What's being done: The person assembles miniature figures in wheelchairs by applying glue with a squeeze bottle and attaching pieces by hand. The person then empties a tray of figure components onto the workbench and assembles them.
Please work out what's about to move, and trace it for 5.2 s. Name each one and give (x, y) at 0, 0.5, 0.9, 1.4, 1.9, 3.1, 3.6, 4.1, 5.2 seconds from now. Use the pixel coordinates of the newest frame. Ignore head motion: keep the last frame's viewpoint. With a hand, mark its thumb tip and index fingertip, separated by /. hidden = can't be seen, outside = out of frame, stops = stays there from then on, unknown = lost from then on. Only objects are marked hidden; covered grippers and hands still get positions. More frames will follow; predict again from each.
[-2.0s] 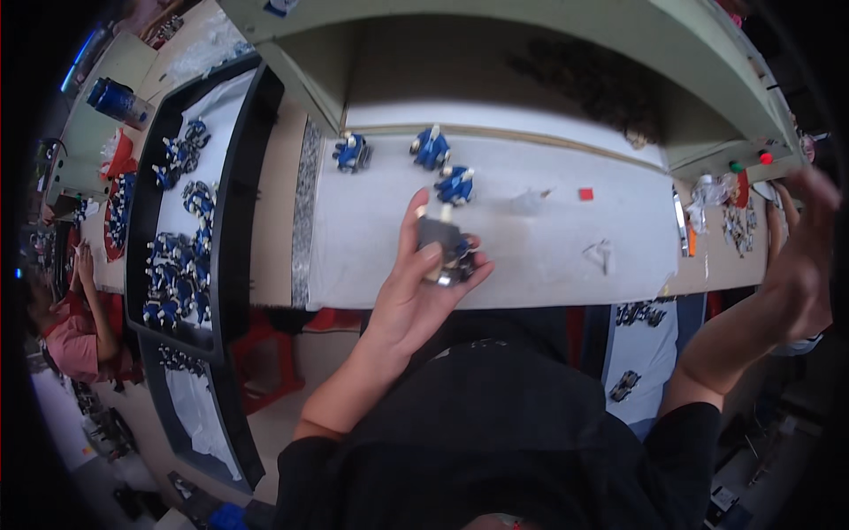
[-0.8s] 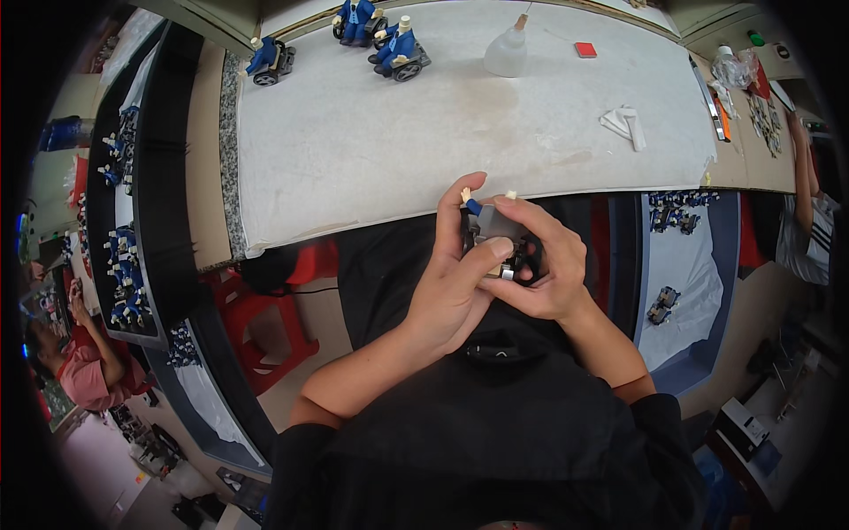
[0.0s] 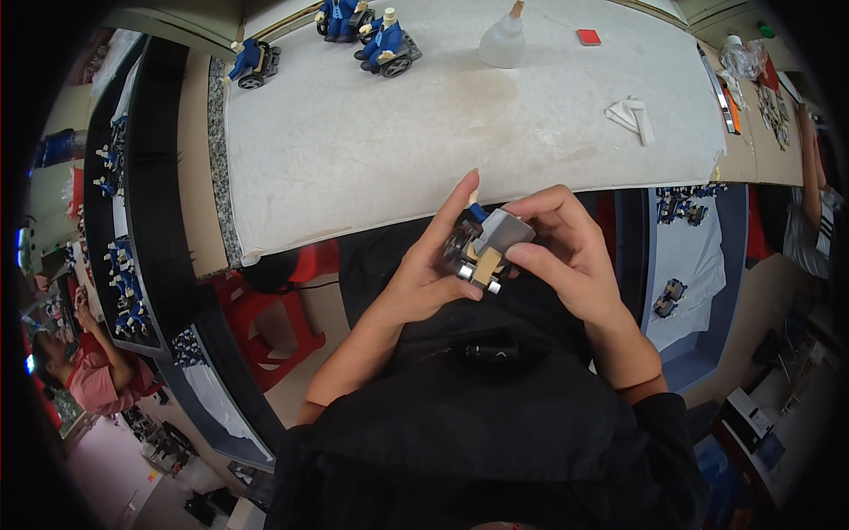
blue-suited wheelchair figure: (486, 244) (496, 243) (499, 244) (562, 235) (576, 236) (677, 223) hidden hidden hidden
blue-suited wheelchair figure: (389, 48) (389, 48) (389, 48) (389, 48) (389, 48) (389, 48) (389, 48) (389, 48) (432, 86)
translucent glue squeeze bottle: (503, 41) (503, 41) (503, 41) (503, 41) (503, 41) (503, 41) (503, 41) (503, 41) (605, 153)
left hand: (490, 299)/(463, 174) (491, 295)/(472, 184) (501, 277)/(447, 186) (549, 276)/(568, 183) (545, 270)/(577, 194) (548, 301)/(576, 221) (498, 279)/(502, 217) (388, 78)/(352, 22) (430, 125)/(404, 60)
right hand: (514, 253)/(508, 215) (510, 254)/(511, 211) (525, 272)/(524, 215) (596, 241)/(594, 213) (596, 254)/(610, 215) (674, 241)/(680, 229) (700, 200)/(691, 215) (716, 267)/(712, 268) (589, 166)/(612, 140)

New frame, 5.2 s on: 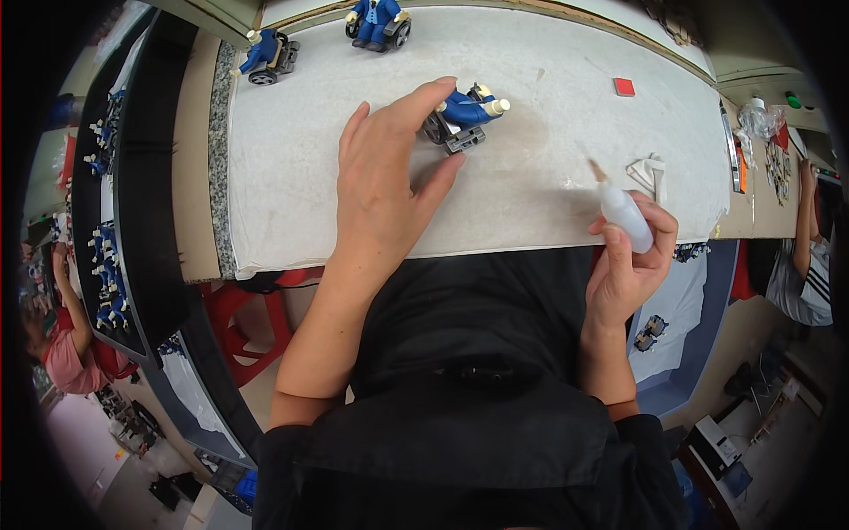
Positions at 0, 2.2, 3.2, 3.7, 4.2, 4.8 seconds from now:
translucent glue squeeze bottle: (624, 216) hidden (543, 213) stops
left hand: (452, 157)/(442, 87) (454, 163)/(459, 100) (453, 161)/(457, 98) stops

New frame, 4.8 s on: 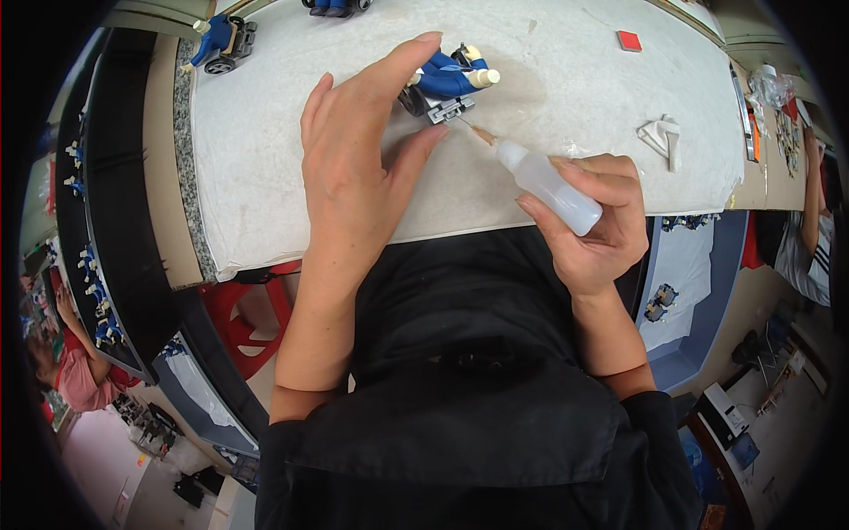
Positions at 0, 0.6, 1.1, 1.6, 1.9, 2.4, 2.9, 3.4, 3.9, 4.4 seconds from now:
blue-suited wheelchair figure: (444, 85) (444, 86) (440, 88) (440, 74) (430, 93) (450, 111) (453, 102) stops
translucent glue squeeze bottle: (548, 187) (550, 185) (550, 188) (603, 196) (554, 60) (545, 52) stops
gray and tan wheelchair backrest piece: hidden hidden hidden hidden hidden hidden hidden (660, 81) (472, 130) (464, 131)
left hand: (435, 129)/(426, 51) (433, 129)/(422, 52) (430, 131)/(419, 52) (434, 123)/(417, 38) (421, 136)/(399, 49) (439, 155)/(431, 75) (444, 146)/(436, 66) (441, 140)/(439, 53) (448, 139)/(437, 40) (444, 139)/(434, 43)
right hand: (514, 199)/(561, 168) (514, 196)/(563, 165) (515, 200)/(562, 169) (564, 201)/(617, 175) (543, 96)/(585, 53) unknown

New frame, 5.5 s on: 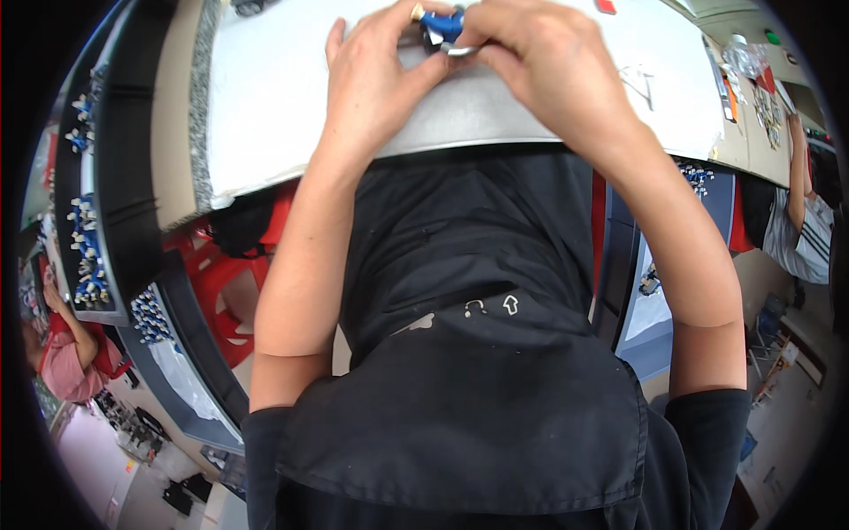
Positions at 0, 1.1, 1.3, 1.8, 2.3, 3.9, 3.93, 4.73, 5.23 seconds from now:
blue-suited wheelchair figure: (443, 29) (519, 189) (516, 192) (506, 133) (514, 129) (500, 270) (498, 275) (475, 287) (510, 278)
gray and tan wheelchair backrest piece: (459, 50) (510, 169) (508, 175) (506, 112) (521, 112) (516, 279) stops
folded white tissue: (641, 85) (641, 85) (641, 85) (628, 90) (515, 179) (638, 96) stops
left hand: (461, 56)/(446, 23) (516, 177)/(518, 139) (515, 186)/(516, 142) (487, 123)/(503, 111) (508, 115)/(508, 109) (483, 298)/(505, 228) (484, 300)/(507, 224) (435, 299)/(500, 288) (479, 306)/(536, 260)
right hand: (482, 44)/(469, 37) (492, 209)/(527, 139) (487, 212)/(524, 147) (626, 98)/(635, 72) (540, 202)/(544, 187) (517, 294)/(528, 253) (515, 298)/(527, 256) (502, 318)/(486, 288) (524, 300)/(525, 279)

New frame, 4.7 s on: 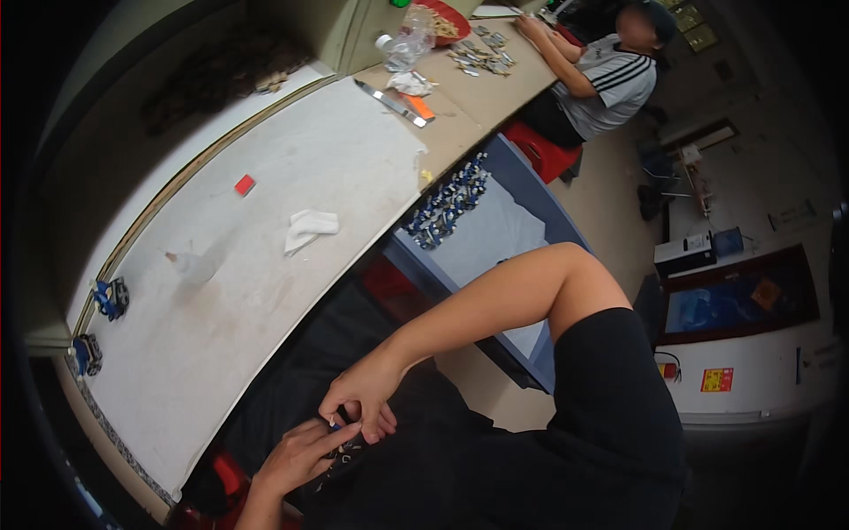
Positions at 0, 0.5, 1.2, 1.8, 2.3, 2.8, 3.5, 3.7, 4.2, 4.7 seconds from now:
blue-suited wheelchair figure: (342, 435) (354, 414) (353, 420) (341, 411) (344, 414) (342, 419) (320, 410) (332, 422) (334, 430) (305, 415)
gray and tan wheelchair backrest piece: (358, 413) (362, 409) (362, 415) (348, 402) (351, 404) (353, 410) (330, 402) (344, 413) (340, 422) (300, 404)
left hand: (333, 457)/(356, 424) (356, 444)/(359, 389) (352, 440)/(362, 399) (359, 441)/(350, 382) (361, 441)/(352, 385) (362, 445)/(351, 390) (326, 445)/(330, 374) (336, 461)/(343, 390) (353, 465)/(337, 404) (337, 439)/(285, 383)
right hand: (372, 443)/(351, 428) (371, 423)/(365, 405) (370, 428)/(368, 415) (352, 420)/(350, 407) (354, 423)/(352, 410) (360, 427)/(355, 403) (328, 392)/(332, 401) (341, 404)/(341, 414) (353, 418)/(339, 409) (330, 435)/(290, 378)

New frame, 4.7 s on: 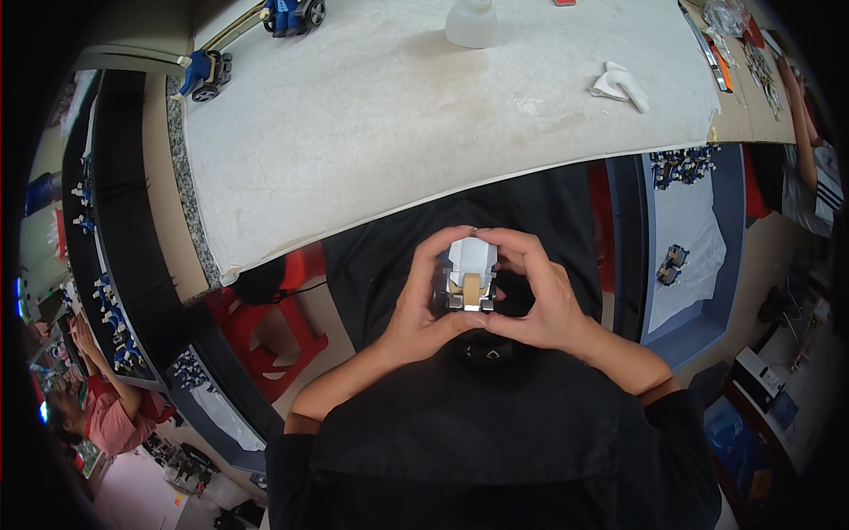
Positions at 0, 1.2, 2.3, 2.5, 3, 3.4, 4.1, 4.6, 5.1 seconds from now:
blue-suited wheelchair figure: (468, 280) (482, 290) (472, 303) (467, 301) (470, 300) (451, 283) (464, 287) (463, 292) (489, 318)
gray and tan wheelchair backrest piece: (472, 264) (492, 281) (477, 288) (471, 288) (475, 287) (459, 266) (470, 270) (471, 277) (502, 315)
left hand: (488, 327)/(468, 230) (495, 332)/(477, 227) (484, 351)/(478, 256) (484, 348)/(471, 256) (484, 344)/(474, 258) (442, 316)/(459, 226) (465, 314)/(483, 236) (467, 331)/(483, 245) (514, 356)/(495, 243)
right hand: (475, 315)/(485, 230) (504, 283)/(499, 269) (476, 334)/(482, 262) (464, 332)/(478, 263) (461, 335)/(482, 269) (496, 294)/(480, 259) (497, 300)/(481, 274) (501, 306)/(492, 280) (524, 308)/(510, 290)

